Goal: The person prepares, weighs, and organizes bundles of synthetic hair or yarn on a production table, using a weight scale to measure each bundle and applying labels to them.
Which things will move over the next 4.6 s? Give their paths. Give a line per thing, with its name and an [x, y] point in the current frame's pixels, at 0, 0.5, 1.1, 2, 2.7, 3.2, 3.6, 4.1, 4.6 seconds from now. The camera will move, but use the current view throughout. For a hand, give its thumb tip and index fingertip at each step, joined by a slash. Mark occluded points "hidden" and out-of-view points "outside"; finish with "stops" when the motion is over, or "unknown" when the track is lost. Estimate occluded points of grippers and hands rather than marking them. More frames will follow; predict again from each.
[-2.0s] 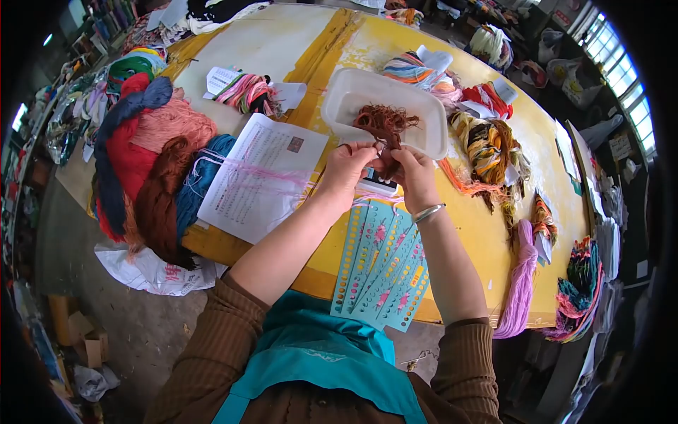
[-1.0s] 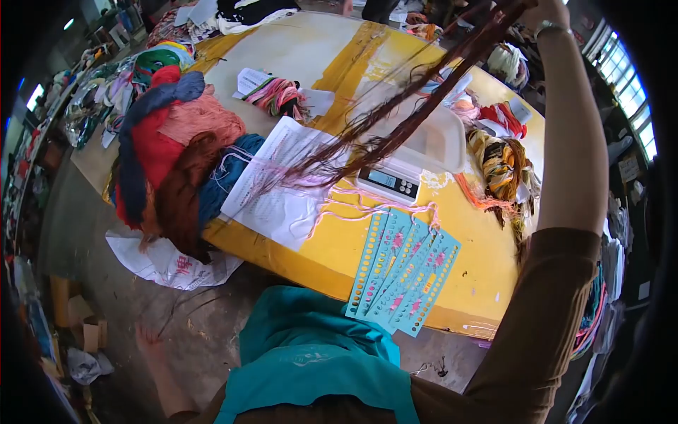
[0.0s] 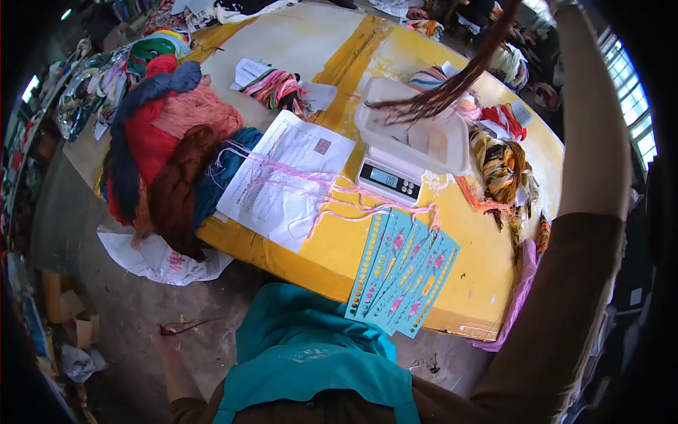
long brown thread bundle: [471, 72] [408, 135] [411, 140] [411, 140] [404, 135] [359, 195] [358, 213] [367, 219] [494, 232]
left hand: [154, 325]/[156, 323] [179, 298]/[182, 301] [290, 311]/[306, 318] [348, 301]/[370, 295] [286, 267]/[316, 264] [281, 258]/[314, 249] [283, 273]/[313, 263] [173, 265]/[172, 283] [102, 319]/[106, 321]

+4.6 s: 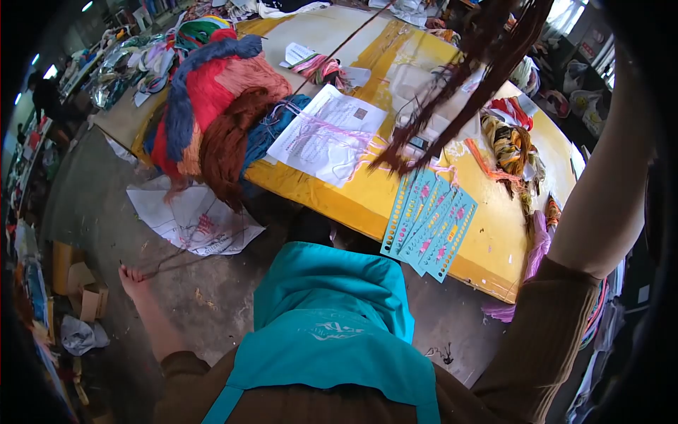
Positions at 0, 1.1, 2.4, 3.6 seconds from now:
long brown thread bundle: [482, 74] [373, 229] [377, 224] [373, 220]
left hand: [119, 267]/[124, 269] [364, 232]/[370, 231] [365, 227]/[372, 227] [362, 227]/[365, 226]

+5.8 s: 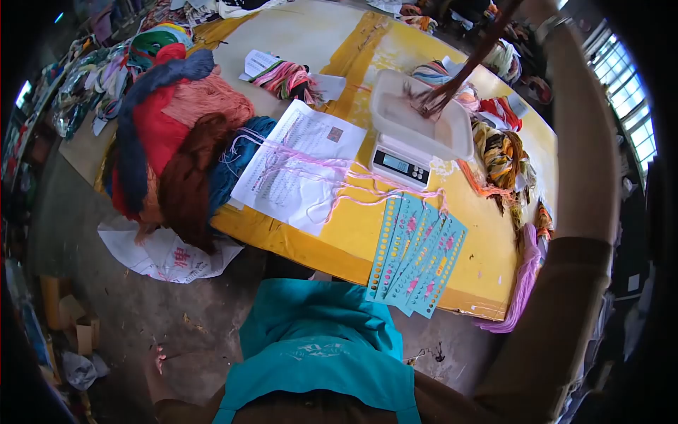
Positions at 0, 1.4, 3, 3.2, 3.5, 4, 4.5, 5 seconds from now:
long brown thread bundle: [471, 66] [442, 136] hidden [569, 256] [542, 265] [524, 282] [488, 272] [483, 267]
small brown thread bundle: hidden hidden hidden [437, 100] [431, 127] [418, 126] stops
left hand: [155, 341]/[159, 345] [312, 332]/[310, 345] unknown
right hand: outside [315, 334]/[297, 296] unknown

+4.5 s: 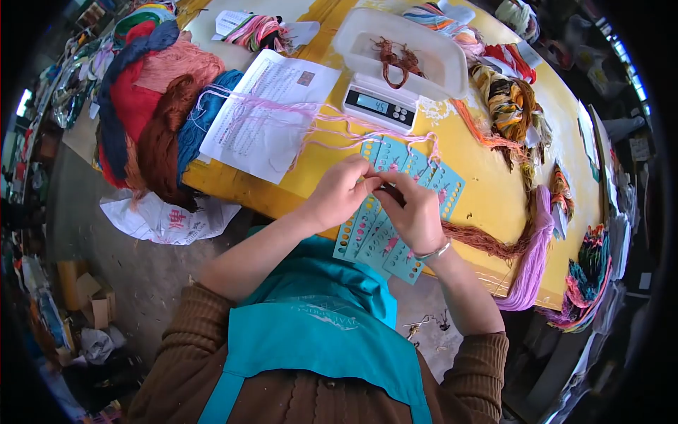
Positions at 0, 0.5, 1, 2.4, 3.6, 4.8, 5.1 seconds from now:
long brown thread bundle: [466, 235] [470, 227] [466, 220] [455, 207] [455, 200] [282, 161] [304, 160]
teal punched thread card: [355, 228] [364, 208] [377, 216] [380, 214] [382, 217] [381, 223] [380, 222]
left hand: [378, 180]/[374, 181] [358, 162]/[363, 162] [366, 158]/[370, 158] [339, 150]/[339, 156] [362, 158]/[369, 176] [211, 152]/[214, 149] [309, 177]/[314, 160]
right hand: [380, 194]/[385, 179] [381, 145]/[381, 144] [378, 154]/[377, 150] [370, 160]/[374, 155] [363, 151]/[377, 153] [365, 169]/[369, 154] [367, 169]/[363, 152]

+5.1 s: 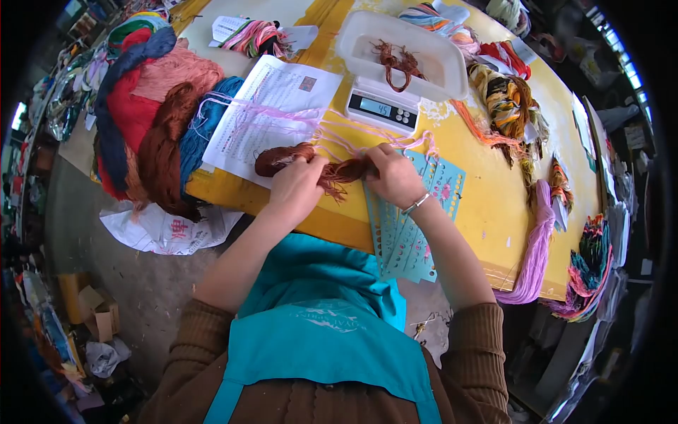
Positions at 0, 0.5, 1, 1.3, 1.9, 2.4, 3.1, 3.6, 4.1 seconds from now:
long brown thread bundle: [318, 167] [355, 159] [308, 155] [273, 93] [245, 115] [226, 126] stops
teal punched thread card: [390, 225] [391, 222] [393, 228] [390, 224] [400, 187] stops
left hand: [316, 183]/[321, 165] [337, 173]/[341, 164] [269, 156]/[281, 153] [219, 63]/[220, 60] [221, 89]/[223, 89] [233, 136]/[230, 136] [362, 338]/[357, 322] [329, 216]/[323, 214] [209, 140]/[214, 126]
right hand: [373, 172]/[369, 156] [390, 166]/[389, 158] [367, 174]/[371, 157] [362, 153]/[366, 143] [193, 281]/[189, 274] [197, 209]/[192, 204] [308, 84]/[309, 81] [293, 115]/[296, 116] [275, 169]/[273, 168]

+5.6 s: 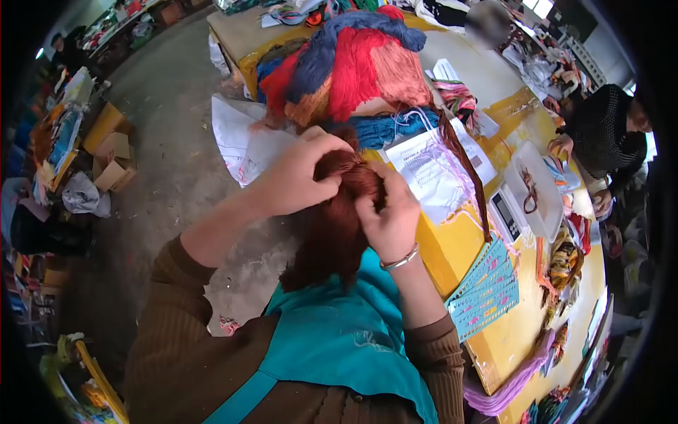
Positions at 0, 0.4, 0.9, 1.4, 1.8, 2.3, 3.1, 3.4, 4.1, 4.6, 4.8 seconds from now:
thick rust-brown yarn skein: [341, 201] [361, 186] [343, 188] [368, 167] [331, 155] [312, 160] [367, 194] [397, 179] [433, 133] [398, 150] [360, 173]
left hand: [335, 178]/[345, 157] [323, 165]/[340, 152] [330, 186]/[343, 167] [327, 194]/[335, 183] [332, 125]/[340, 134] [330, 125]/[327, 137] [378, 129]/[393, 136] [421, 106]/[428, 116] [368, 145]/[381, 144] [316, 154]/[351, 177] [324, 121]/[389, 149]
right hand: [368, 196]/[372, 165] [405, 195]/[398, 173] [337, 208]/[360, 160] [400, 174]/[396, 160] [424, 160]/[425, 144] [301, 235]/[305, 216] [472, 216]/[474, 210] [408, 223]/[414, 189] [468, 170]/[442, 157] [410, 153]/[382, 142] [361, 193]/[360, 178]

